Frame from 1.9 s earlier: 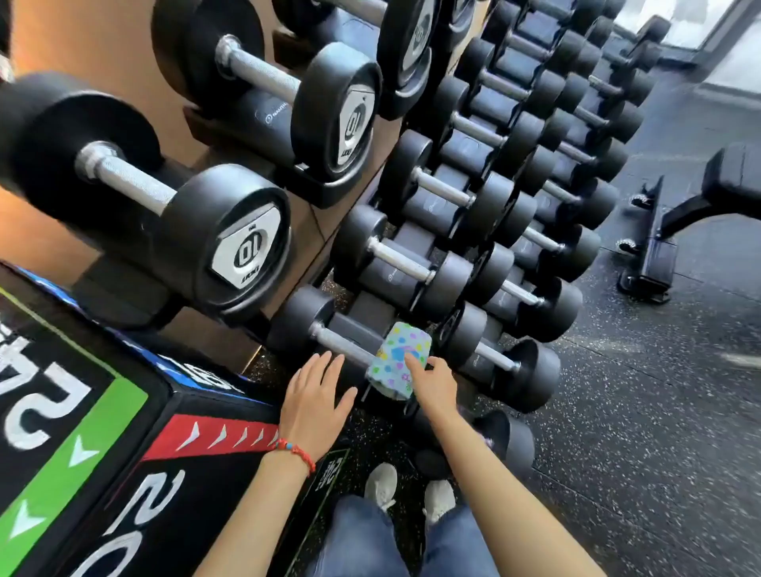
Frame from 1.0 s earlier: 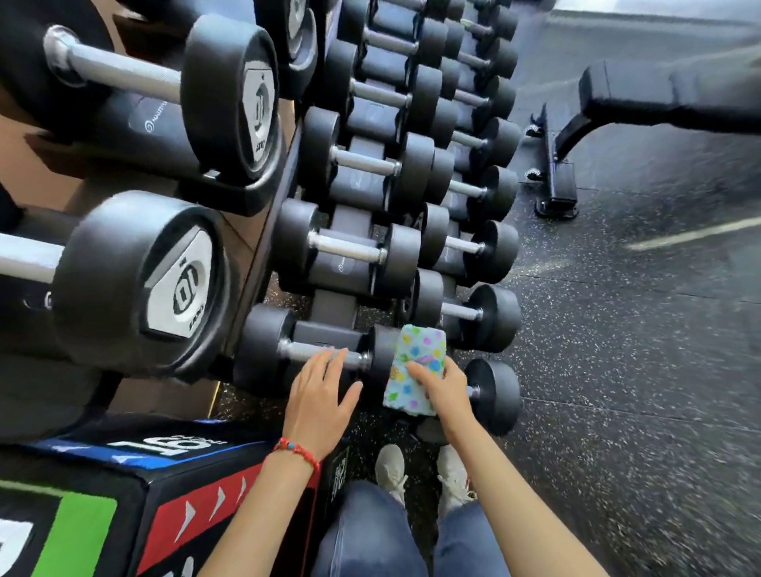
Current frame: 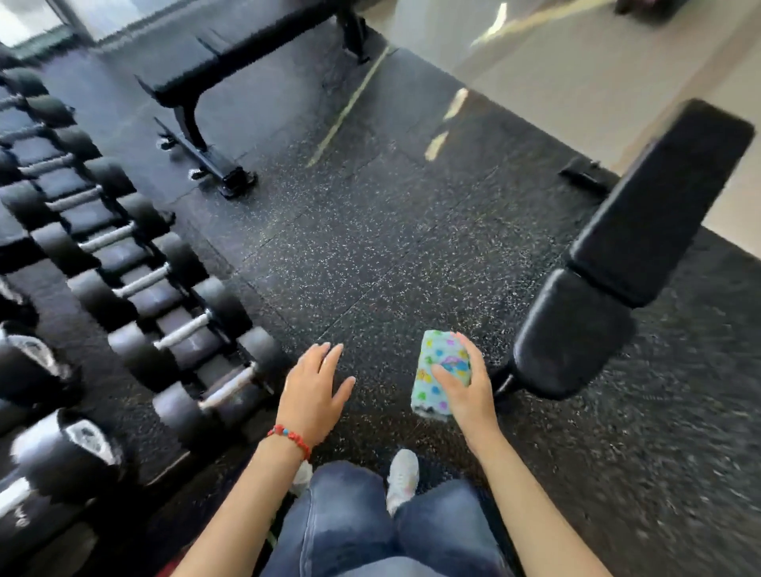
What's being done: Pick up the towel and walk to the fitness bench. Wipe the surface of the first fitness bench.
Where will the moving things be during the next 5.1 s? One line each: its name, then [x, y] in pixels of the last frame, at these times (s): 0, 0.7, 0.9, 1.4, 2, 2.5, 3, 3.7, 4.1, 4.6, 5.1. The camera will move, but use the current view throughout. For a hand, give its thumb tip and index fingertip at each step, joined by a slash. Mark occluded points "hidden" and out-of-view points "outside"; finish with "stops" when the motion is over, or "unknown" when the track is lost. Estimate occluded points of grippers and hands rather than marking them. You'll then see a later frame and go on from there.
folded light-blue towel with colorful dots: [440, 374] [616, 393] [630, 362] [653, 293] [619, 322] [567, 330] [565, 328] [569, 347] [549, 315] [553, 296] [570, 295]
left hand: [350, 377]/[336, 343] [527, 320]/[527, 289] [542, 298]/[542, 271] [574, 271]/[557, 245] [566, 373]/[543, 357] [533, 367]/[516, 357] [532, 360]/[513, 351] [533, 361]/[514, 351] [532, 361]/[513, 351] [543, 348]/[524, 337] [555, 335]/[538, 322]
right hand: [432, 367]/[452, 335] [606, 377]/[647, 369] [618, 348]/[660, 340] [640, 286]/[654, 265] [607, 328]/[604, 297] [557, 339]/[557, 310] [547, 332]/[556, 308] [556, 345]/[559, 329] [538, 312]/[539, 298] [544, 291]/[545, 277] [559, 290]/[558, 277]

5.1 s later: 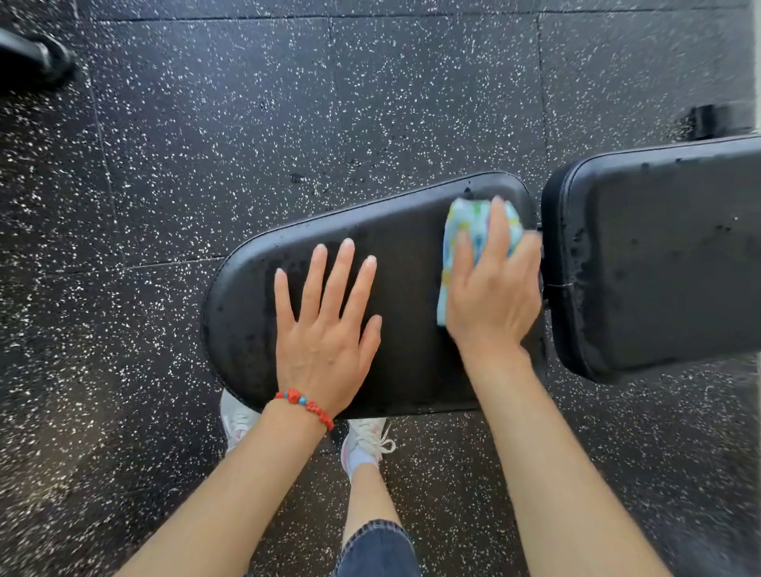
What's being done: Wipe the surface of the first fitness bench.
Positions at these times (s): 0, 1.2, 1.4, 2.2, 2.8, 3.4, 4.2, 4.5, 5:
folded light-blue towel with colorful dots: [479, 261] [575, 329] [611, 291] [634, 258] [681, 265] [692, 280] outside outside [716, 199]
left hand: [368, 306]/[362, 254] [442, 307]/[431, 251] [498, 295]/[493, 239] [554, 263]/[539, 213] [619, 264]/[599, 213] [623, 261]/[609, 211] [657, 263]/[646, 212] [673, 250]/[660, 201] [672, 247]/[659, 199]
right hand: [467, 228]/[499, 203] [567, 302]/[595, 275] [600, 265]/[634, 243] [629, 222]/[650, 198] [678, 229]/[691, 209] [688, 252]/[705, 231] outside outside [733, 169]/[734, 157]

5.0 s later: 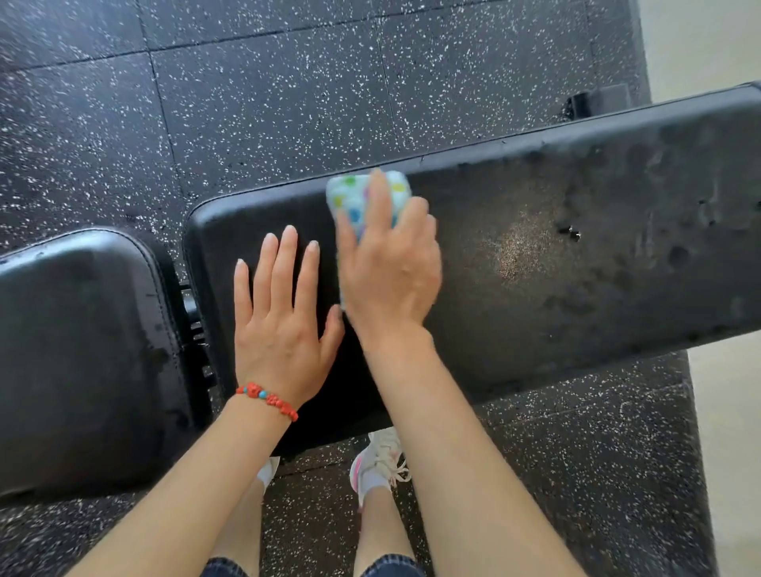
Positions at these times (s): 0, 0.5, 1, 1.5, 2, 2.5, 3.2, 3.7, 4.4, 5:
folded light-blue towel with colorful dots: [370, 236] [509, 199] [579, 204] [622, 213] [614, 172] [706, 147] [672, 229] [603, 301] [649, 320] outside
left hand: [330, 293]/[304, 240] [369, 284]/[345, 232] [409, 275]/[385, 220] [410, 276]/[385, 222] [459, 265]/[444, 209] [518, 277]/[511, 217] [519, 274]/[506, 218] [521, 272]/[508, 223] [473, 291]/[466, 237] [644, 287]/[642, 236]
right hand: [360, 203]/[391, 184] [494, 167]/[525, 144] [589, 164]/[605, 144] [621, 177]/[645, 162] [607, 130]/[631, 117] [709, 108]/[731, 89] [666, 200]/[672, 177] [603, 269]/[614, 247] [659, 288]/[663, 272] outside

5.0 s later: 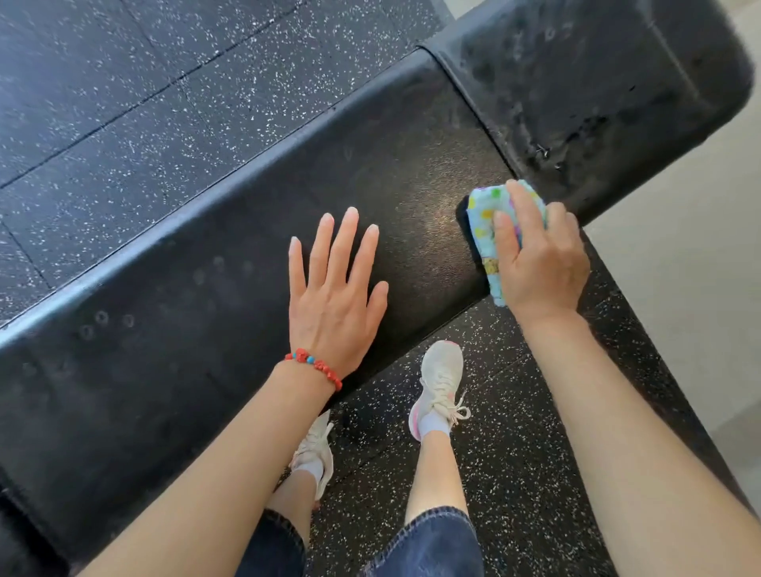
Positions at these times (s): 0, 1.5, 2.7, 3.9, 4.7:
folded light-blue towel with colorful dots: [509, 242] [584, 97] [485, 64] [650, 81] [689, 11]
left hand: [377, 278]/[366, 228] [456, 158]/[434, 111] [453, 161]/[434, 109] [477, 145]/[451, 95] [577, 82]/[544, 38]
right hand: [502, 207]/[516, 185] [575, 54]/[583, 41] [471, 27]/[472, 16] [650, 45]/[661, 30] outside

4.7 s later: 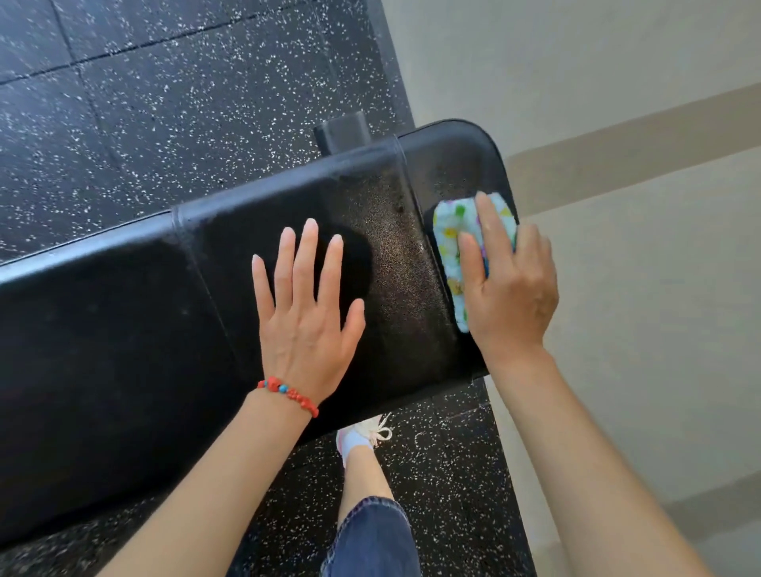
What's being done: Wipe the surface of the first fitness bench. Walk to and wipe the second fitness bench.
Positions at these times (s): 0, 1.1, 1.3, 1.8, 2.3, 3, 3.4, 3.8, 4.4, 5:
folded light-blue towel with colorful dots: [477, 259] [497, 378] [492, 418] outside outside outside hidden hidden hidden hidden
left hand: [351, 291]/[328, 234] [371, 323]/[340, 264] [353, 388]/[327, 327] outside/[281, 531] outside outside unknown
right hand: [472, 228]/[487, 198] [489, 350]/[503, 318] [503, 385]/[514, 355] outside/[598, 566] outside outside unknown

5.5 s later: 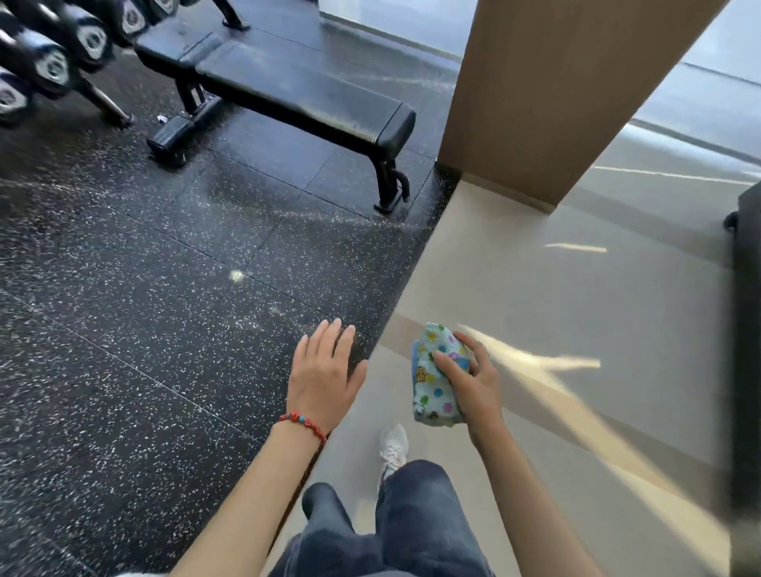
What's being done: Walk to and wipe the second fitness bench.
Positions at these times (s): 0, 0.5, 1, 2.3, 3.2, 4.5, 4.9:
folded light-blue towel with colorful dots: [441, 375] [402, 214] [369, 98] [395, 123] [397, 127] [375, 125] [390, 109]
left hand: [360, 363]/[344, 335] [342, 196]/[326, 195] [319, 89]/[308, 82] [367, 131]/[371, 121] [367, 131]/[370, 121] [347, 118]/[350, 107] [343, 116]/[347, 106]
right hand: [431, 354]/[450, 334] [394, 200]/[405, 185] [365, 91]/[377, 76] [394, 123]/[404, 114] [393, 120]/[406, 124] [372, 119]/[385, 119] [386, 101]/[399, 104]

